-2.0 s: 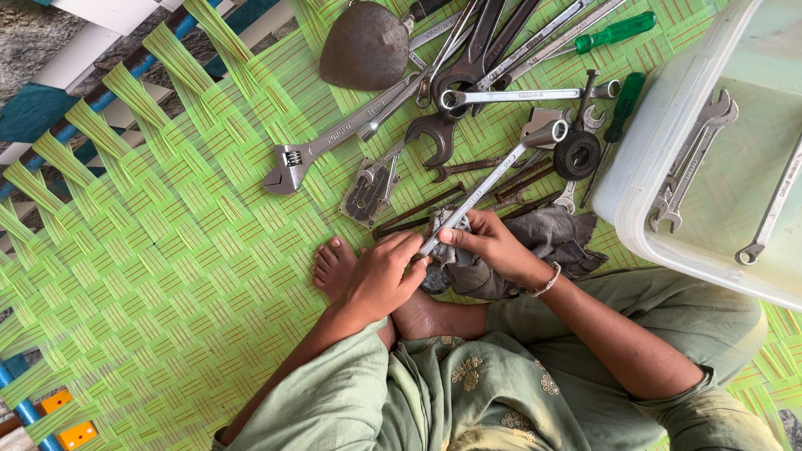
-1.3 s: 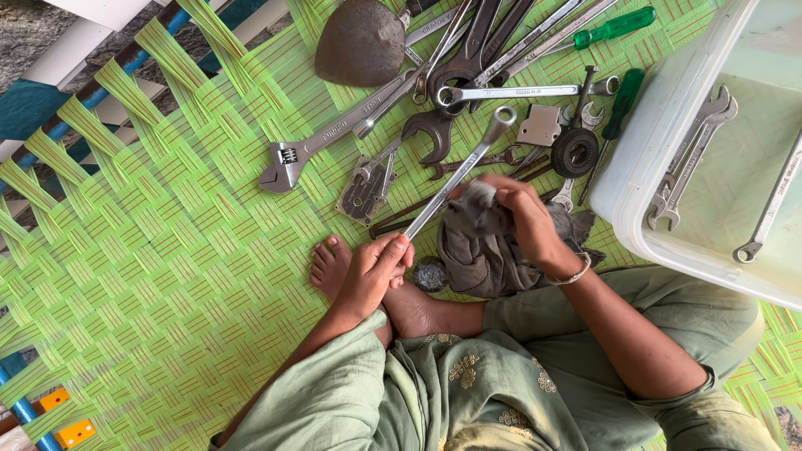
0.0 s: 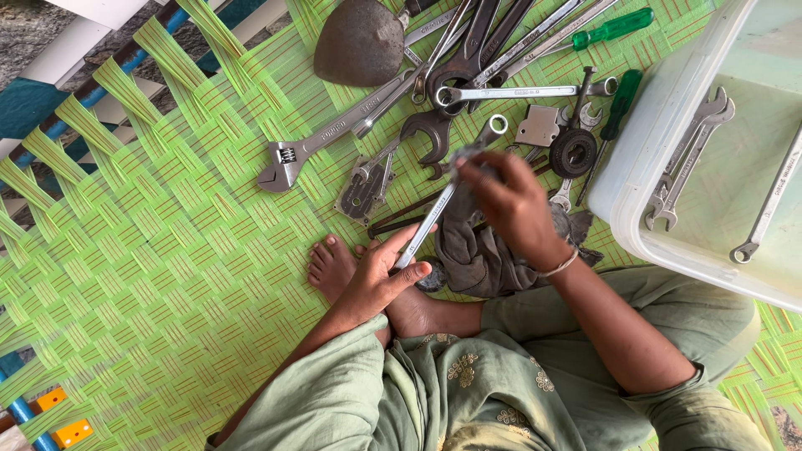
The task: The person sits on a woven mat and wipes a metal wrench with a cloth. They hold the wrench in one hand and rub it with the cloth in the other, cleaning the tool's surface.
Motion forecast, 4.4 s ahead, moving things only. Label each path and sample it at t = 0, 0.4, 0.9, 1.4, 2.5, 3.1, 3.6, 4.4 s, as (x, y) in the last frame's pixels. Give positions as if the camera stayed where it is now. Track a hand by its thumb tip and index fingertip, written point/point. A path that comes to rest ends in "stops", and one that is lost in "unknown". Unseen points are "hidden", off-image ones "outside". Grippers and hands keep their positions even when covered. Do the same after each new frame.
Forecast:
grey cloth rag: (494, 248) (512, 243) (498, 248) (493, 246) (510, 249) (515, 246) (494, 249) (514, 247)
left hand: (426, 267)/(428, 222) (426, 270)/(427, 238) (430, 275)/(427, 226) (420, 262)/(429, 227) (400, 244)/(408, 222) (397, 242)/(408, 221) (417, 253)/(416, 239) (418, 269)/(422, 237)
right hand: (473, 190)/(456, 168) (432, 264)/(403, 246) (456, 208)/(432, 189) (475, 182)/(454, 160) (448, 221)/(427, 201) (442, 228)/(414, 209) (472, 188)/(457, 171) (446, 228)/(419, 201)

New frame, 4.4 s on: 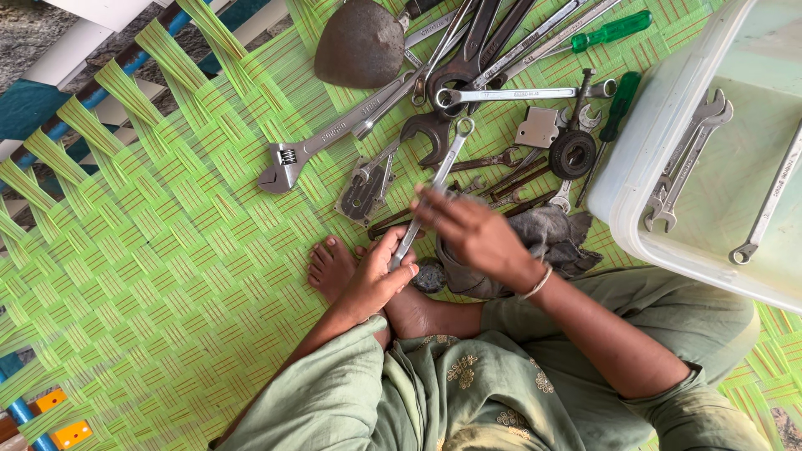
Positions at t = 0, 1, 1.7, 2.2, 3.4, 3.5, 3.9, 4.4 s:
grey cloth rag: (514, 248) (495, 248) (508, 247) (492, 247) (491, 248) (489, 247) (517, 245) (514, 246)
right hand: (446, 229)/(420, 202) (471, 197)/(446, 171) (451, 219)/(424, 197) (485, 167)/(465, 148) (471, 200)/(450, 177) (489, 173)/(465, 153) (446, 240)/(412, 219) (449, 227)/(418, 206)

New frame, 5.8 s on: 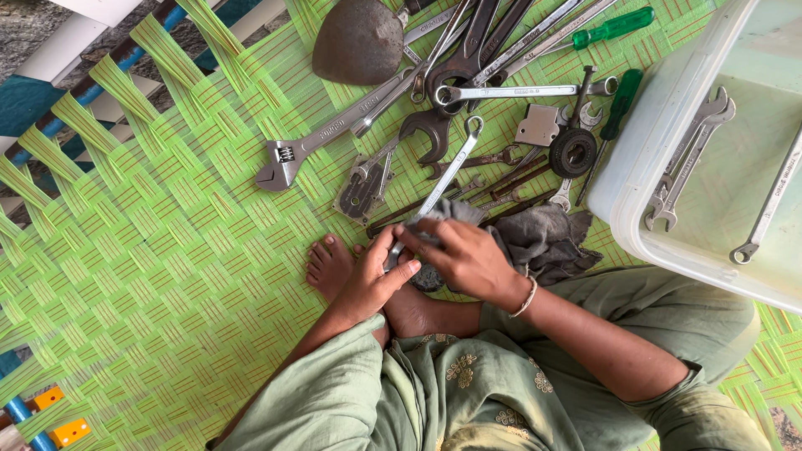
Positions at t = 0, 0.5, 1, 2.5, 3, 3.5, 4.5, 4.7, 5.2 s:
silver double-ended ring wrench: (434, 198) (437, 197) (438, 198) (439, 202) (433, 200) (433, 201) (449, 203) (458, 187) (458, 204)
grey cloth rag: (520, 246) (499, 248) (492, 247) (493, 246) (504, 250) (518, 244) (496, 254) (498, 252) (509, 249)
left hand: (419, 264)/(417, 230) (420, 265)/(422, 231) (417, 268)/(416, 229) (413, 273)/(419, 233) (412, 273)/(415, 235) (410, 273)/(411, 232) (408, 263)/(433, 234) (417, 243)/(418, 207) (426, 251)/(422, 250)
right hand: (431, 246)/(400, 226) (468, 195)/(440, 174) (481, 178)/(460, 156) (484, 164)/(465, 147) (450, 214)/(426, 196) (429, 262)/(399, 245) (470, 195)/(453, 174) (473, 199)/(466, 184) (449, 227)/(440, 224)

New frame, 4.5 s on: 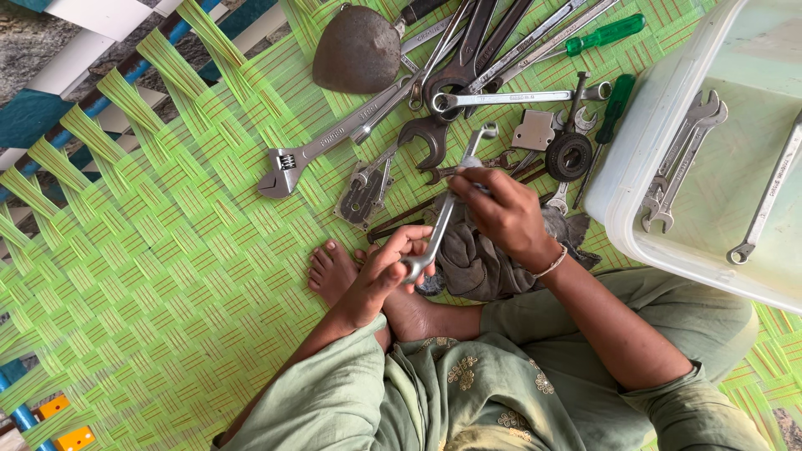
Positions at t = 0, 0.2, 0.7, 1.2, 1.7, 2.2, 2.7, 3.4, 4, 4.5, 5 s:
silver double-ended ring wrench: (449, 204) (456, 189) (457, 206) (441, 203) (443, 206) (439, 204) (443, 211) (444, 211) (447, 209) (442, 207) (450, 208)
grey cloth rag: (495, 254) (497, 253) (508, 249) (491, 235) (514, 246) (518, 246) (489, 247) (491, 249) (490, 242) stops
left hand: (408, 264)/(433, 236) (417, 244)/(418, 209) (426, 252)/(422, 252) (416, 249)/(423, 251) (434, 277)/(429, 250) (432, 280)/(428, 252) (435, 284)/(427, 259) (435, 286)/(426, 261) (427, 273)/(424, 259) (403, 248)/(411, 232) (409, 250)/(417, 235)
right hand: (469, 197)/(452, 177) (472, 201)/(464, 186) (448, 229)/(440, 225) (527, 160)/(513, 142) (446, 249)/(419, 229) (440, 254)/(417, 233) (479, 177)/(472, 158) (473, 193)/(463, 171) (494, 159)/(493, 146) (508, 152)/(512, 142) (514, 148)/(520, 144)

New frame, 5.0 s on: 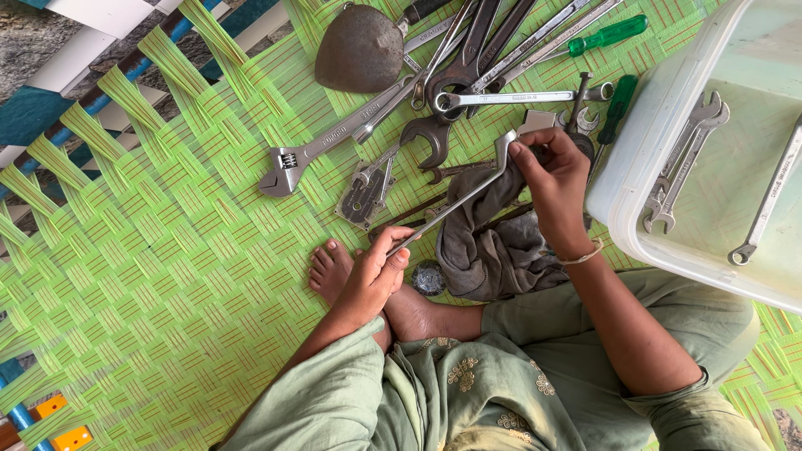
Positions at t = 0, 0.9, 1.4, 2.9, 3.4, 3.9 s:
right hand: (513, 148)/(520, 144) (523, 149)/(527, 146) (505, 157)/(512, 142) (513, 151)/(531, 138) (516, 152)/(515, 144) (543, 149)/(522, 154)

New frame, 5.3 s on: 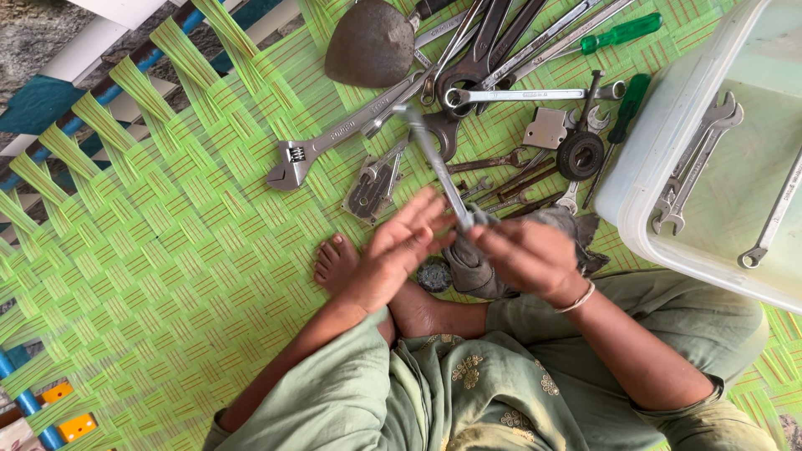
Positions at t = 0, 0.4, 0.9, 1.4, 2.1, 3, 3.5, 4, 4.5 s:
silver double-ended ring wrench: (444, 177) (427, 182) (445, 214) (442, 213) (445, 210) (445, 213) (451, 216) stops
grey cloth rag: (511, 251) (524, 244) (499, 254) (499, 252) (498, 246) stops
left hand: (418, 226)/(424, 183) (420, 234)/(430, 202) (406, 231)/(422, 225) (415, 240)/(430, 233) (411, 240)/(432, 232) (412, 240)/(419, 220) (409, 249)/(422, 222) stops
right hand: (482, 236)/(477, 227) (449, 278)/(427, 271) (464, 209)/(475, 193) (479, 196)/(466, 171) (510, 164)/(512, 149) (521, 159)/(517, 157) (524, 162)/(528, 162) (521, 171)/(529, 156) (532, 160)/(523, 160)

